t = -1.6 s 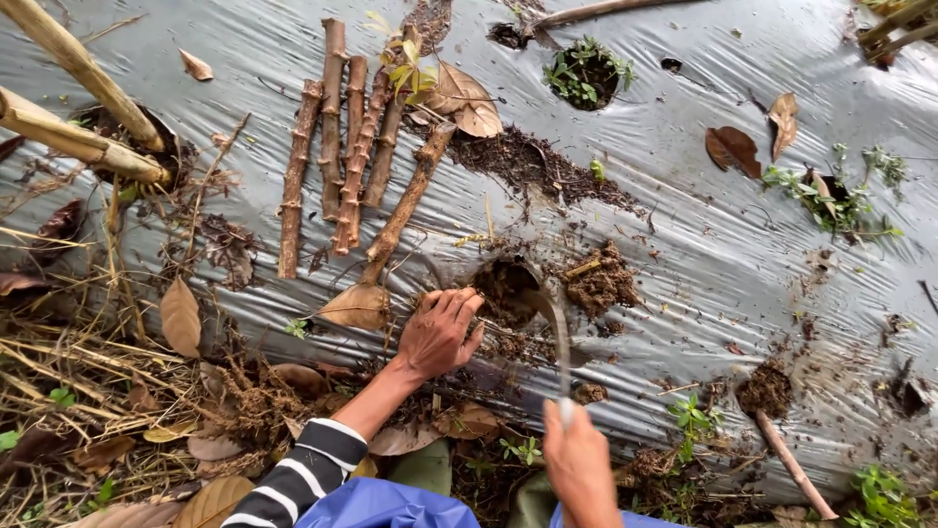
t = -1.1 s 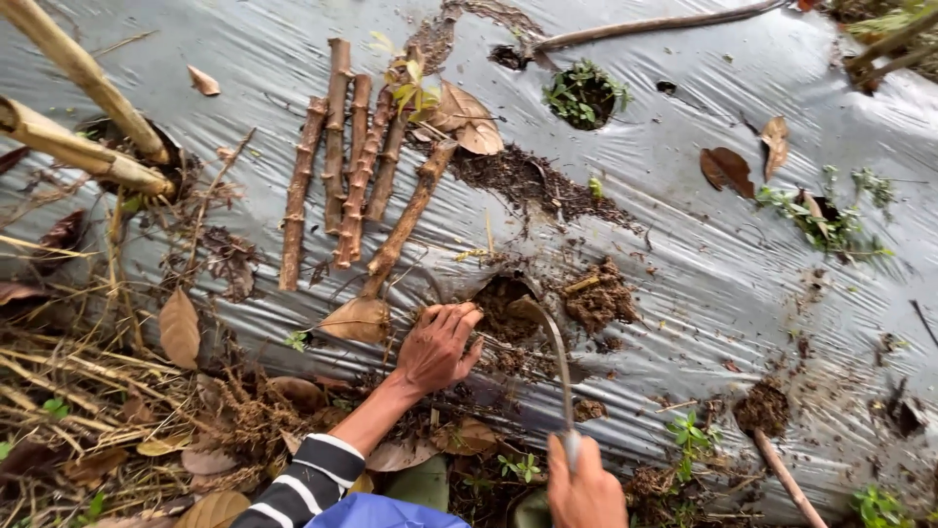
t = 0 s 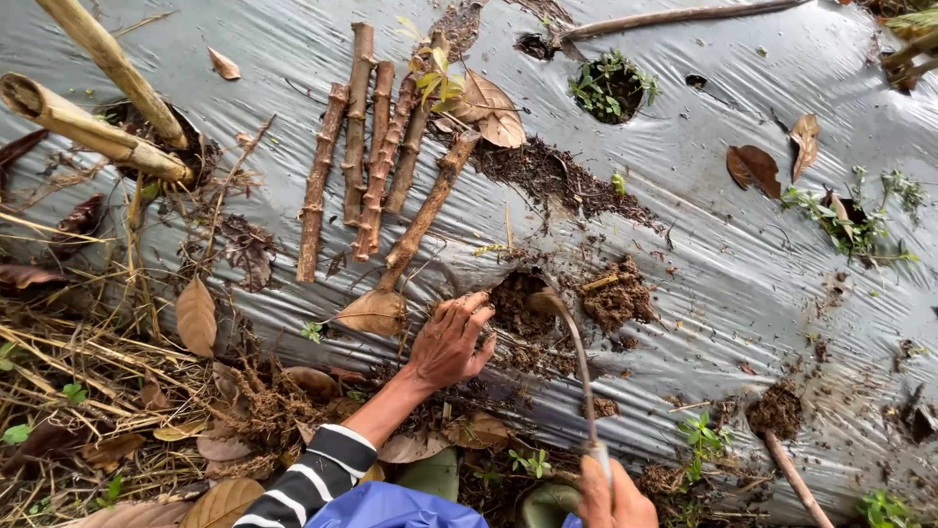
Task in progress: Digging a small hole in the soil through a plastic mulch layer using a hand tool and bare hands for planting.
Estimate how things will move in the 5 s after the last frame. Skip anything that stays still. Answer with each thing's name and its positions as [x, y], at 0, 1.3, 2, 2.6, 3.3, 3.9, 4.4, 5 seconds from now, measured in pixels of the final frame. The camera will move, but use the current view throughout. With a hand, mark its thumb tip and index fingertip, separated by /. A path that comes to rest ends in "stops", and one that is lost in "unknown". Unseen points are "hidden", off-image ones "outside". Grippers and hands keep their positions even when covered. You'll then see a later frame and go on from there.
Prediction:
curved metal sickle: [586, 393] [528, 357] [578, 358] [564, 371] [544, 350] [593, 368] [562, 347] [566, 371]
right hand: [590, 458]/[573, 477] [527, 396]/[514, 426] [575, 410]/[561, 446] [562, 412]/[550, 447] [543, 395]/[535, 427] [591, 418]/[578, 457] [558, 382]/[551, 425] [569, 418]/[564, 459]

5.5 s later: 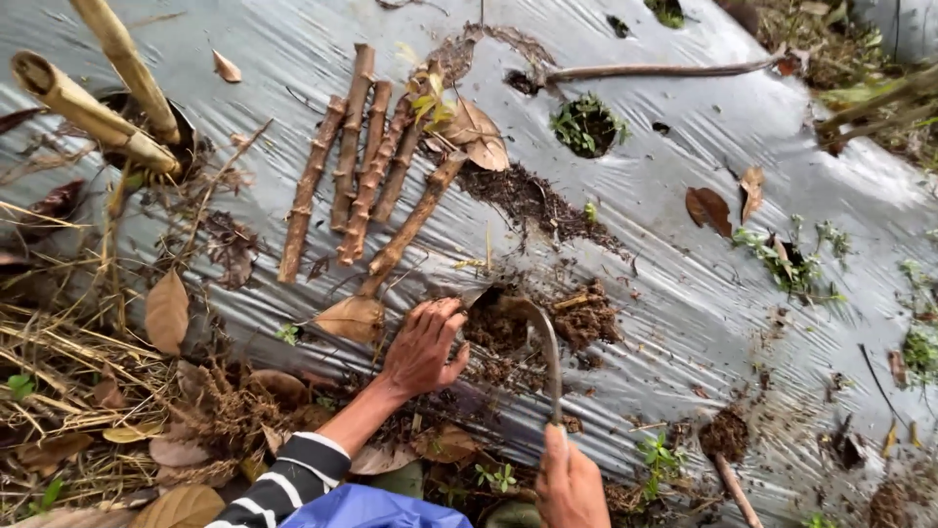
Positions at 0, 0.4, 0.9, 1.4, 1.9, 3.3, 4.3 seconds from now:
curved metal sickle: [555, 384] [552, 389] [528, 375] [537, 381] [560, 395] [533, 383] [559, 405]
right hand: [550, 430]/[543, 470] [548, 440]/[534, 477] [523, 415]/[510, 457] [532, 423]/[523, 460] [559, 440]/[546, 479] [526, 425]/[521, 462] [557, 453]/[551, 498]

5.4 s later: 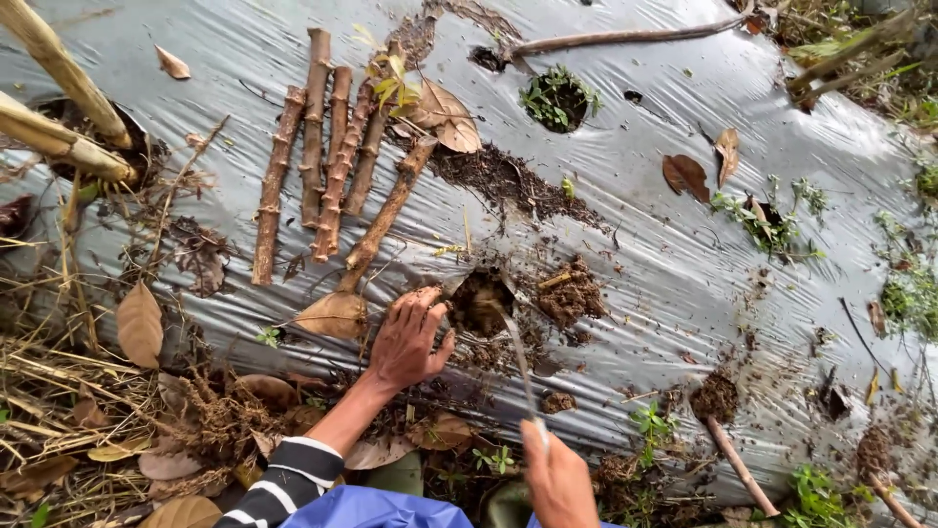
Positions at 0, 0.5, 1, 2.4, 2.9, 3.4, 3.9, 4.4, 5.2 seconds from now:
curved metal sickle: [526, 381] [542, 391] [546, 389] [523, 362] [551, 366] [518, 364] [501, 368] [590, 355] [612, 323]
left hand: [452, 331]/[444, 308] [452, 330]/[444, 306] [454, 329]/[444, 304] [450, 329]/[443, 306] [449, 329]/[444, 306] [452, 329]/[445, 308] [466, 327]/[470, 290] [482, 332]/[493, 298] [514, 320]/[501, 300]
right hand: [528, 426]/[527, 470] [548, 443]/[543, 479] [548, 441]/[542, 481] [527, 403]/[521, 440] [546, 412]/[543, 445] [518, 402]/[503, 440] [507, 415]/[512, 450] [606, 408]/[624, 453] [624, 369]/[623, 399]

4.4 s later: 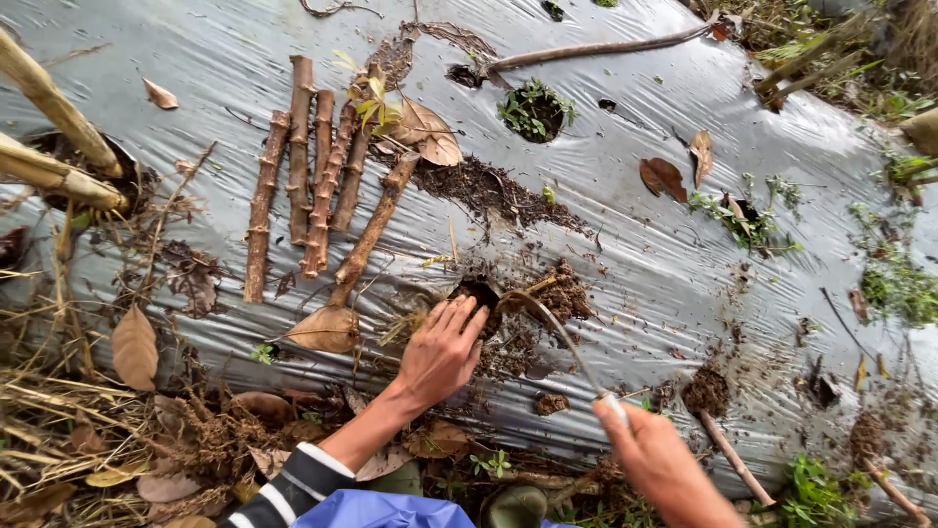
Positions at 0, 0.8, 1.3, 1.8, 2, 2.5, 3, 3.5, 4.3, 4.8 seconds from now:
curved metal sickle: [579, 356] [599, 325] [587, 342] [591, 334] [596, 335] [598, 338] [610, 338] [636, 336] [646, 329] [647, 337]
left hand: [475, 341]/[484, 307] [506, 328]/[493, 309] [518, 347]/[511, 316] [501, 330]/[489, 307] [497, 332]/[488, 312] [501, 334]/[491, 313] [495, 337]/[484, 326] [571, 300]/[559, 292] [569, 267]/[579, 257] [537, 273]/[537, 265]
right hand: [597, 407]/[617, 449] [614, 369]/[615, 398] [606, 388]/[610, 414] [601, 379]/[591, 407] [603, 382]/[599, 411] [605, 385]/[600, 413] [615, 384]/[608, 410] [634, 379]/[623, 402] [639, 369]/[628, 391] [640, 375]/[627, 399]

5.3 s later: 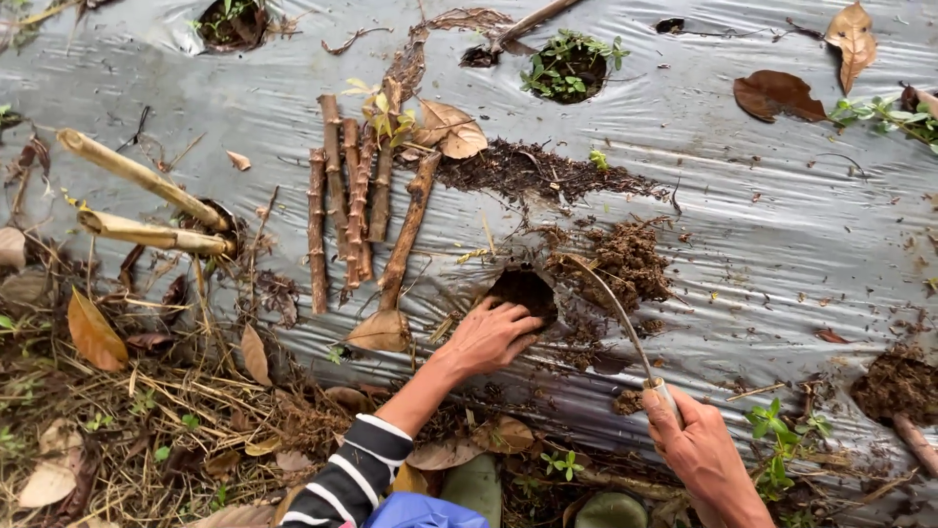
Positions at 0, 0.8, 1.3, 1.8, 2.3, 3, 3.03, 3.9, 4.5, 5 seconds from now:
curved metal sickle: [635, 342] [564, 357] [575, 352] [597, 357] [591, 352] [604, 353] [607, 356] [604, 355] [573, 329] [567, 350]
left hand: [535, 340]/[542, 321] [481, 322]/[486, 305] [477, 327]/[485, 305] [479, 327]/[484, 307] stops
right hand: [648, 397]/[649, 427] [589, 403]/[598, 435] [604, 401]/[608, 433] [619, 406]/[640, 439] [607, 396]/[614, 435] [619, 395]/[636, 437] [618, 393]/[635, 436] [624, 401]/[646, 441] [587, 361]/[601, 398] [585, 390]/[603, 421]

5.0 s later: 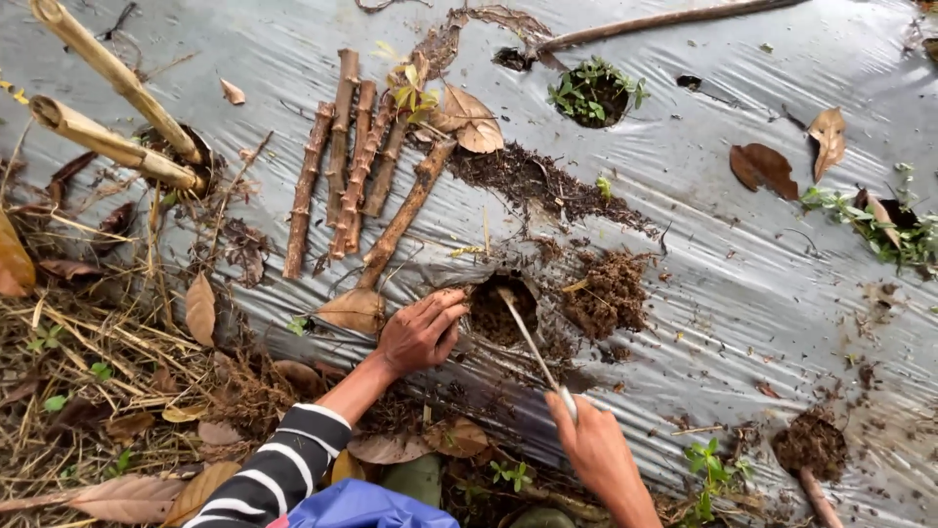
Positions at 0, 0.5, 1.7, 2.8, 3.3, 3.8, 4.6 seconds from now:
curved metal sickle: [538, 358] [559, 369] [522, 365] [551, 388] [554, 395] [548, 378] [549, 367]
right hand: [549, 400]/[560, 433] [574, 418]/[584, 449] [533, 401]/[543, 436] [572, 440]/[594, 473] [576, 445]/[579, 467] [566, 418]/[573, 441] [559, 407]/[575, 446]

